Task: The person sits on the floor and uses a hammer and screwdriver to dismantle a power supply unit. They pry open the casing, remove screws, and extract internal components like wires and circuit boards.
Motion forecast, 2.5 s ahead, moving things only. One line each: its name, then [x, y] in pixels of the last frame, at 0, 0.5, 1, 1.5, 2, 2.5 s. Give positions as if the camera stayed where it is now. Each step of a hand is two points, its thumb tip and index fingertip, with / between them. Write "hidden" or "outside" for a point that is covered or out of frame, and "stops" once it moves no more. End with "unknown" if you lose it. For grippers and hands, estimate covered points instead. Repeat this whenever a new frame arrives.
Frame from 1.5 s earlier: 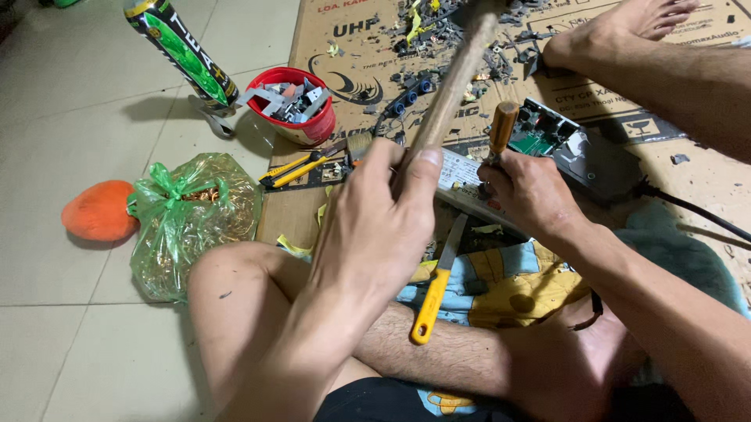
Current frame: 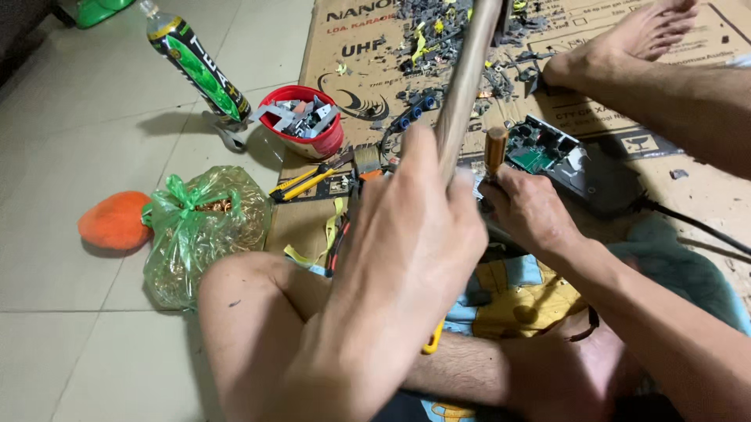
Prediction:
wooden-handled hammer: [456, 117] [455, 180] [455, 129] [368, 172] [365, 207] [365, 207]
screwdriver with amber handle: [494, 159] [497, 164] [499, 164] [559, 156] hidden hidden
small copper coil component: hidden hidden hidden [494, 193] [466, 151] [463, 164]
left hand: [462, 174]/[450, 170] [457, 240]/[443, 238] [466, 181]/[445, 184] [389, 190]/[380, 192] [434, 230]/[420, 178] [471, 231]/[475, 213]
right hand: [486, 186]/[506, 195] [489, 188]/[505, 199] [490, 189]/[509, 199] [501, 170]/[499, 184] [477, 161]/[462, 163] [471, 178]/[458, 173]

